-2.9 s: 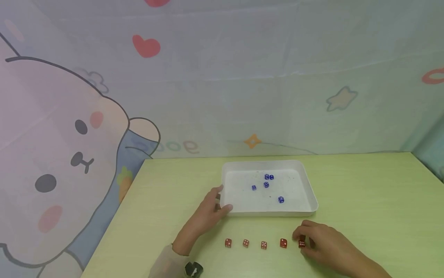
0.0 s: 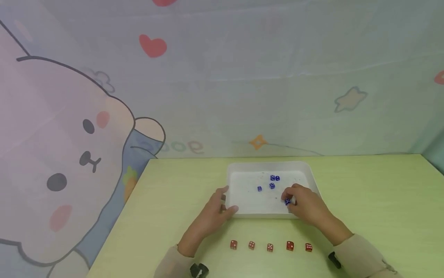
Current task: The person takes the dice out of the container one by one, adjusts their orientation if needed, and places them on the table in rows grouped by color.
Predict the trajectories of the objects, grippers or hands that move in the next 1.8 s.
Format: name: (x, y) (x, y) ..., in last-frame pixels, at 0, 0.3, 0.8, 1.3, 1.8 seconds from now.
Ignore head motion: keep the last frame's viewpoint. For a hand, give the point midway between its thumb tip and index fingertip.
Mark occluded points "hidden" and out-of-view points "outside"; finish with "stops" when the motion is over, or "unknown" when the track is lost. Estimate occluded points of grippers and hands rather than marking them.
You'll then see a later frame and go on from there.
blue die: (287, 202) (287, 202) (285, 199) (269, 206) (250, 221)
right hand: (281, 201) (280, 200) (277, 197) (264, 204) (246, 218)

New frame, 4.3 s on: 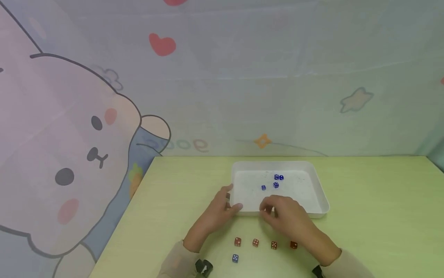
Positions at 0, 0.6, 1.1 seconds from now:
right hand: (257, 209) (270, 197) (273, 189)

